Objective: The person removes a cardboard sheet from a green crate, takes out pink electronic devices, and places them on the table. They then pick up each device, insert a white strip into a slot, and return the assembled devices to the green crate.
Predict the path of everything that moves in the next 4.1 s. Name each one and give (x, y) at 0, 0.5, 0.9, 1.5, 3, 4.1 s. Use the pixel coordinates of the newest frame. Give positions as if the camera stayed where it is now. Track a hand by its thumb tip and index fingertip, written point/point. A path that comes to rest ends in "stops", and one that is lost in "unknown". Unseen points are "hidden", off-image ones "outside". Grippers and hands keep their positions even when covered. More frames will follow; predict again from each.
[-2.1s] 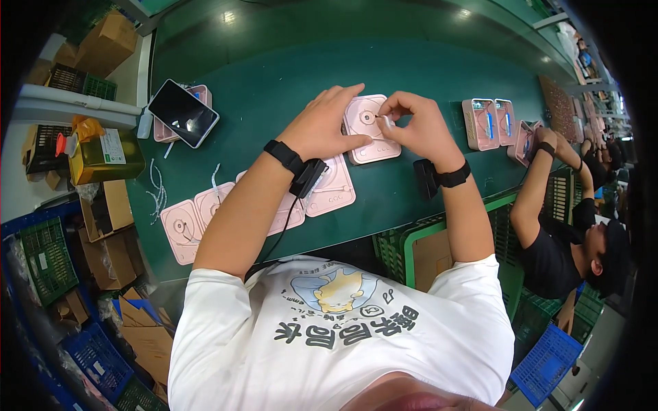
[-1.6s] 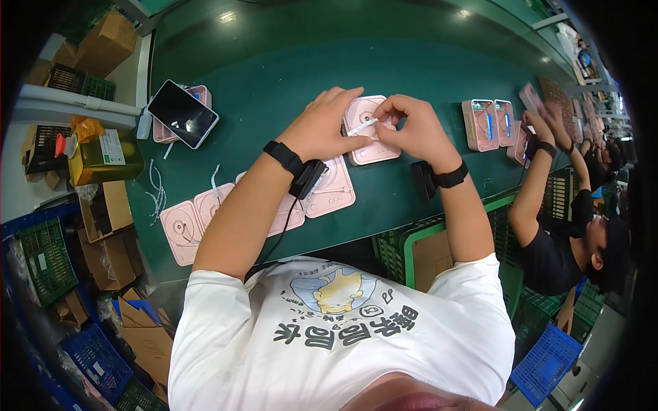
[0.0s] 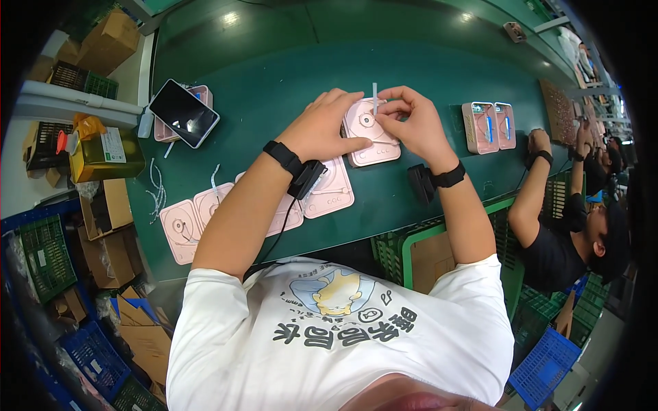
thin white strip: (375, 98) (366, 105) (360, 109) hidden hidden hidden
left hand: (366, 146)/(359, 96) (371, 114)/(370, 102) (364, 111)/(359, 105) (351, 127)/(345, 123) (354, 172)/(355, 118) (360, 153)/(361, 121)
right hand: (378, 119)/(380, 101) (376, 117)/(377, 100) (376, 114)/(376, 102) (374, 127)/(367, 115) (358, 139)/(364, 133) (373, 136)/(375, 131)

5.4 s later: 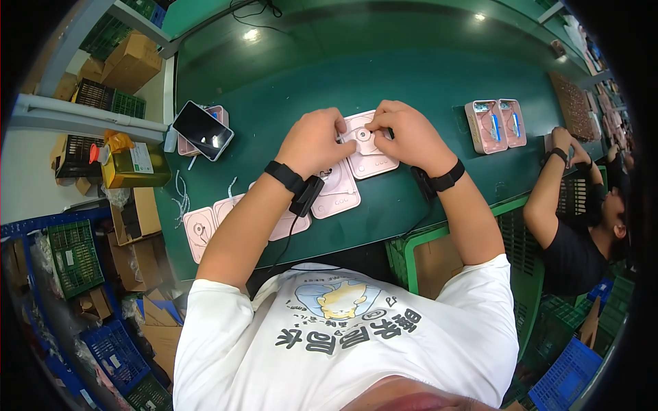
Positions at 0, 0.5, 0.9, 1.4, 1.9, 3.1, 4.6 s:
pink square device: (370, 145) (370, 145) (369, 145) (366, 145) (369, 144) (369, 130) (355, 118)
left hand: (349, 141)/(340, 138) (351, 151)/(345, 145) (361, 178)/(361, 141) (365, 177)/(350, 120) (362, 176)/(364, 134) (368, 131)/(366, 129) (327, 91)/(352, 101)
right hand: (379, 135)/(371, 128) (379, 134)/(372, 129) (378, 137)/(375, 129) (358, 146)/(369, 143) (382, 141)/(381, 133) (382, 136)/(392, 127) (355, 152)/(361, 92)

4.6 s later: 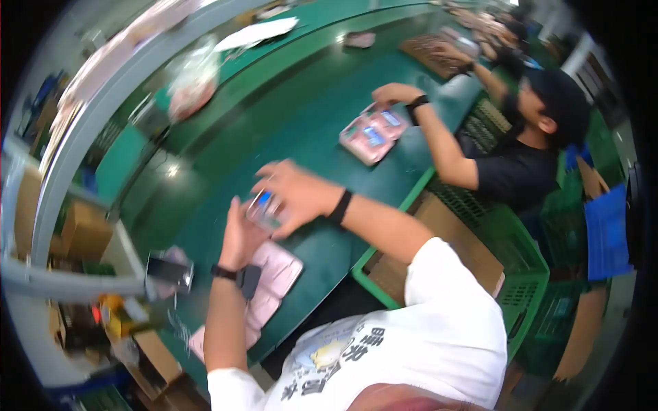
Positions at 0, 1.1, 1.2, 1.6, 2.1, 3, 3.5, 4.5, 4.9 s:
pink square device: (266, 210) (371, 133) stops
pink square device: (278, 267) (269, 250) (268, 254) (268, 251) (264, 246) stops
thin white strip: hidden (266, 242) (261, 243) (280, 212) (290, 224) (280, 213) hidden hidden hidden
left hand: (238, 201)/(261, 197) (278, 266)/(254, 223) (274, 263)/(255, 222) (278, 261)/(256, 227) (274, 256)/(252, 226) (276, 256)/(254, 225) (272, 255)/(253, 224) (252, 251)/(249, 248) (255, 249)/(251, 245)
right hand: (282, 233)/(260, 188) (278, 220)/(272, 211) (275, 239)/(268, 232) (279, 231)/(278, 223) (277, 231)/(276, 224) (277, 229)/(272, 221) (271, 228)/(263, 217) (277, 239)/(261, 239) (276, 237)/(258, 237)

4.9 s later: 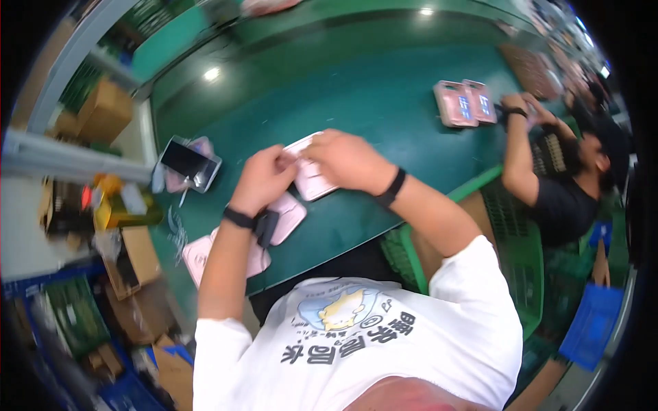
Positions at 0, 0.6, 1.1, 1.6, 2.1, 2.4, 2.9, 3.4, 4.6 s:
pink square device: (313, 166) (315, 168) (315, 166) (314, 168) (314, 164) (308, 161) (311, 161) (311, 162) (435, 103)
pink square device: (284, 216) (284, 216) (284, 216) (284, 216) (284, 216) (284, 216) (284, 216) (284, 216) (282, 191)
left hand: (293, 169)/(289, 163) (308, 186)/(301, 161) (317, 200)/(299, 149) (317, 200)/(311, 162) (313, 193)/(311, 162) (309, 173)/(308, 152) (310, 166)/(307, 163) (309, 176)/(307, 146) (284, 213)/(274, 150)
right hand: (322, 163)/(302, 156) (322, 161)/(309, 155) (316, 168)/(320, 162) (322, 160)/(322, 151) (321, 157)/(321, 147) (325, 159)/(335, 148) (326, 167)/(338, 156) (326, 158)/(328, 146) (357, 113)/(363, 99)

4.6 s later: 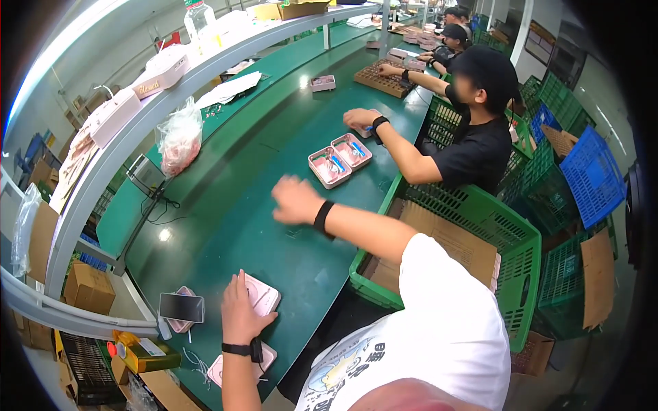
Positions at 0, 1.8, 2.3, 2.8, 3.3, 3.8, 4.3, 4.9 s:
thin white strip: hidden (280, 262) (279, 267) (279, 263) (266, 260) stops
left hand: (272, 314)/(238, 271) (240, 277)/(245, 270) (241, 276)/(245, 269) (241, 276)/(245, 268) (250, 281)/(245, 268) stops
right hand: (283, 213)/(282, 200) (261, 277)/(257, 268) (262, 276)/(258, 266) (261, 274)/(260, 264) (260, 273)/(259, 261) (261, 274)/(260, 262) stops

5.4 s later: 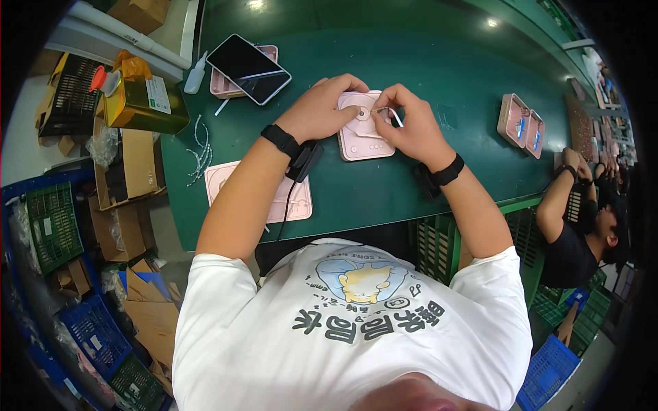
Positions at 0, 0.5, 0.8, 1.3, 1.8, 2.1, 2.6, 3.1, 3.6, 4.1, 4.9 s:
thin white strip: (396, 117) (401, 114) (397, 118) (402, 120) (399, 123) (403, 115) (407, 118) (405, 98) (400, 112) (390, 99) (354, 103)

